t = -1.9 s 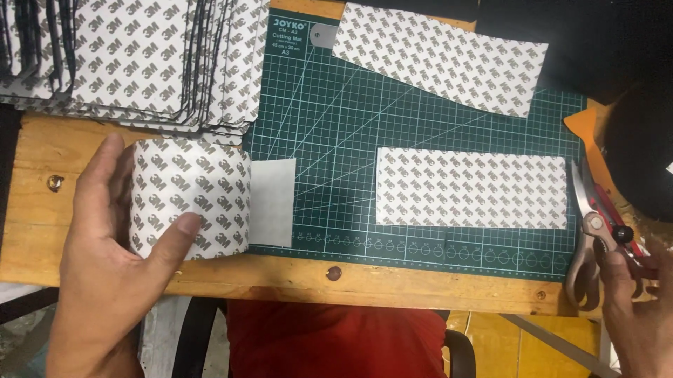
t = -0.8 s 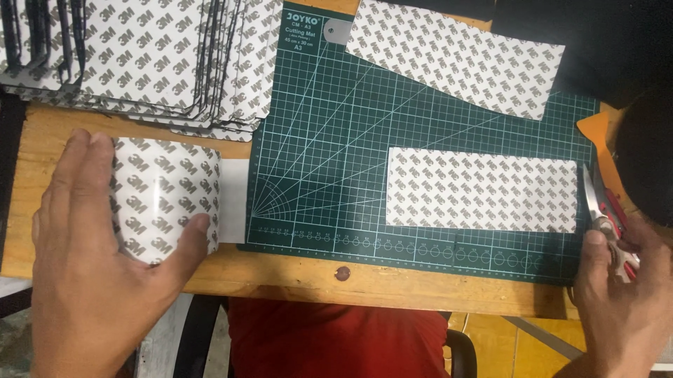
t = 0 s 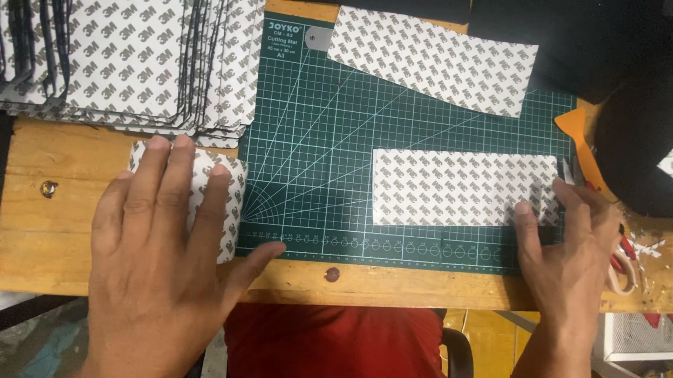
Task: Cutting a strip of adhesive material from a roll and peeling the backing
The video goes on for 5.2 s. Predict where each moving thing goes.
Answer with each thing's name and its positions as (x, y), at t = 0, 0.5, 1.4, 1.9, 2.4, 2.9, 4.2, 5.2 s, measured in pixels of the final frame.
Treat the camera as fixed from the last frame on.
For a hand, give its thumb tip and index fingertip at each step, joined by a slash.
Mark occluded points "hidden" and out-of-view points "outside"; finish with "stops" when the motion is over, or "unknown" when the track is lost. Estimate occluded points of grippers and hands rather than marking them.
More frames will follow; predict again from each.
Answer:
flat 3M-backed rectangular piece: (465, 188) (465, 188) (427, 190) (424, 192) (424, 194) (441, 204) (445, 207) (378, 252)
left hand: (279, 250)/(219, 176) (297, 241)/(250, 177) (397, 237)/(388, 174) (381, 213)/(379, 165) (381, 216)/(380, 173) (384, 190)/(376, 149) (353, 179)/(370, 148) (405, 220)/(395, 233)
right hand: (519, 211)/(557, 185) (484, 218)/(508, 182) (437, 225)/(455, 186) (487, 212)/(499, 185) (470, 207)/(485, 152) (502, 219)/(520, 188) (541, 201)/(586, 163) (452, 187)/(470, 147)

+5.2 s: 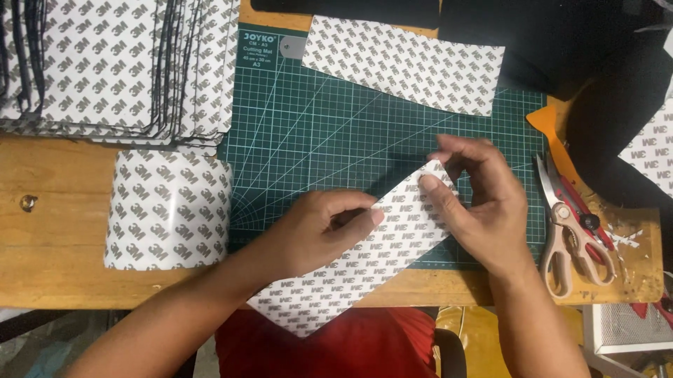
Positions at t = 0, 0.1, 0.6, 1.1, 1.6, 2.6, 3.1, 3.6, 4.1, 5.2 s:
flat 3M-backed rectangular piece: (363, 252) (361, 254) (360, 258) (363, 249) (404, 213) (428, 189) (463, 140) (455, 140) (453, 141) (458, 39)
left hand: (382, 218)/(374, 231) (381, 220)/(397, 201) (383, 224)/(401, 202) (377, 213)/(393, 212) (365, 204)/(369, 183) (365, 205)/(370, 197) (328, 165)/(340, 155) (333, 167)/(330, 155) (308, 154)/(332, 166) (307, 156)/(307, 108)
right hand: (428, 183)/(442, 144) (429, 183)/(438, 152) (427, 185)/(442, 154) (434, 195)/(438, 188) (491, 180)/(493, 125) (498, 156)/(503, 147) (548, 131)/(565, 127) (543, 133)/(570, 127) (536, 135)/(557, 133) (550, 79)/(589, 53)

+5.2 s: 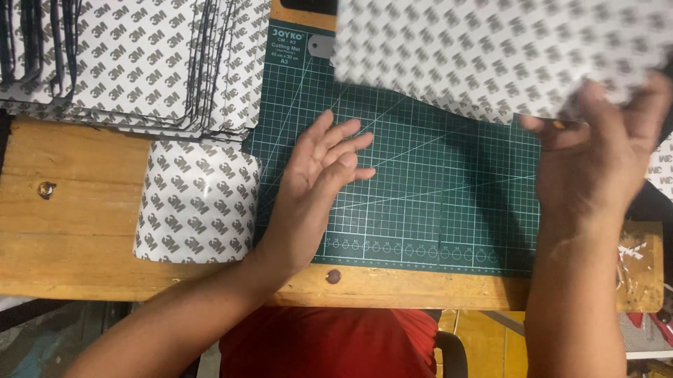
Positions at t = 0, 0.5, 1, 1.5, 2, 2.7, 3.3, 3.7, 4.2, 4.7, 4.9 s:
flat 3M-backed rectangular piece: (500, 50) (395, 146) (407, 159) (433, 59) outside outside outside (385, 4) stops
curved 3M adhesive strip: (463, 111) (463, 111) (463, 111) (463, 111) (463, 111) (463, 111) (463, 111) (463, 111) (448, 102) (441, 129) (441, 131)
left hand: (343, 157)/(340, 110) (363, 178)/(344, 113) (371, 186)/(367, 125) (295, 135)/(355, 122) (365, 164)/(389, 170) (384, 181)/(395, 188) (388, 187)/(398, 190) (389, 193)/(399, 189) (381, 186)/(387, 178) (387, 216)/(377, 175) (381, 215)/(366, 163)
right hand: (578, 93)/(618, 71) (448, 265)/(432, 250) (456, 163)/(456, 156) (491, 61)/(490, 63) (421, 13)/(413, 13) (408, 2)/(394, 4) (409, 11)/(409, 5) (497, 77)/(543, 45) (523, 134)/(534, 114) (515, 150)/(532, 131) (513, 153)/(531, 136)

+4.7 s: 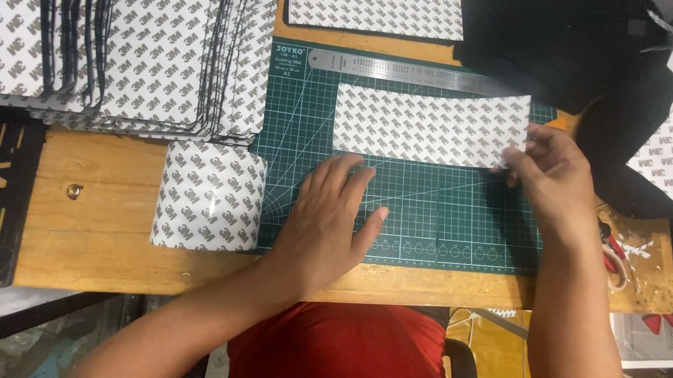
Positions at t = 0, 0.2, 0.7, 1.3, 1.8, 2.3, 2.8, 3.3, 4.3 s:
curved 3M adhesive strip: (431, 128) (429, 128) (388, 129) (381, 123) (385, 123) (370, 123) (363, 127) (353, 130) (368, 132)
left hand: (382, 211)/(372, 173) (375, 209)/(361, 162) (454, 230)/(445, 189) (429, 216)/(434, 197) (425, 215)/(440, 199) (422, 219)/(426, 194) (423, 220)/(430, 201) (418, 213)/(427, 203) (408, 193)/(425, 193)
right hand: (509, 149)/(525, 130) (505, 151)/(522, 135) (455, 210)/(472, 193) (438, 217)/(440, 200) (443, 219)/(441, 208) (441, 217)/(437, 197) (458, 202)/(443, 202) (466, 190)/(446, 195) (477, 165)/(469, 188)

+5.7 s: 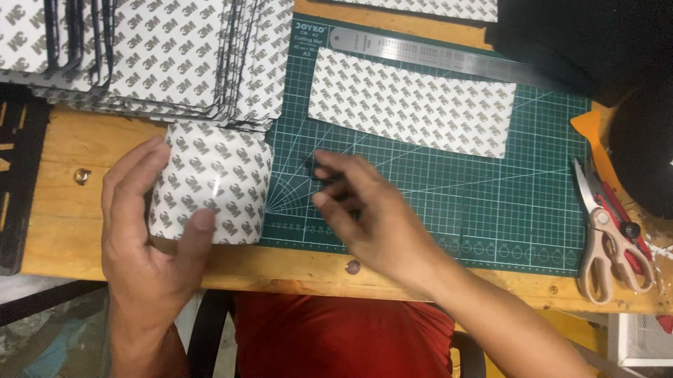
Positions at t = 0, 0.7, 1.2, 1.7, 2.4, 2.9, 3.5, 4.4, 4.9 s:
roll of 3M adhesive tape: (212, 185) (198, 181) (218, 185) (213, 182) (208, 183) (191, 181) (187, 182) (199, 191) (202, 184)
left hand: (207, 213)/(162, 153) (160, 205)/(142, 152) (148, 208)/(155, 156) (120, 204)/(149, 149) (123, 209)/(121, 152) (181, 219)/(99, 161) (158, 217)/(123, 174) (223, 227)/(163, 188) (233, 235)/(149, 190)
right hand: (322, 206)/(314, 159) (269, 191)/(260, 146) (253, 256)/(275, 141) (273, 184)/(268, 150) (277, 182)/(275, 149) (294, 185)/(303, 161) (362, 190)/(367, 176) (458, 200)/(460, 191) (492, 198)/(503, 193)

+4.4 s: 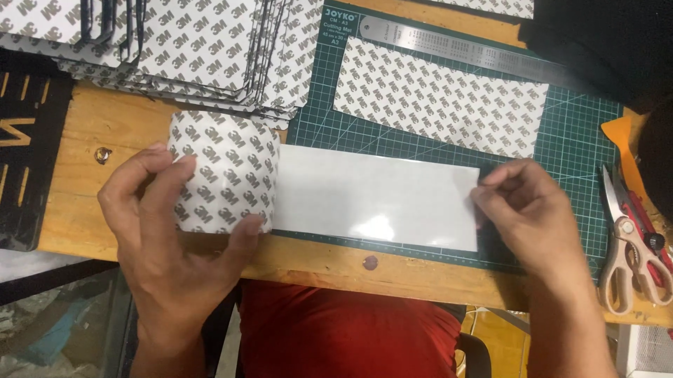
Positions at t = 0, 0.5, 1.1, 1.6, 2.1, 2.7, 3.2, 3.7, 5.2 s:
roll of 3M adhesive tape: (223, 173) (226, 167) (226, 164) (221, 164) (230, 166) (237, 166) (239, 166) (233, 164) (256, 160)
left hand: (249, 211)/(192, 167) (258, 219)/(178, 168) (211, 220)/(175, 162) (218, 217)/(163, 162) (219, 216)/(172, 163) (218, 214)/(179, 166) (216, 217)/(179, 163) (203, 208)/(172, 165) (242, 212)/(188, 159)
right hand: (481, 197)/(484, 188) (516, 197)/(529, 192) (541, 208)/(553, 202) (555, 210)/(567, 204) (564, 208)/(577, 203) (564, 211)/(576, 205) (563, 214)/(574, 216) (573, 216)/(575, 217) (592, 164)/(611, 159)

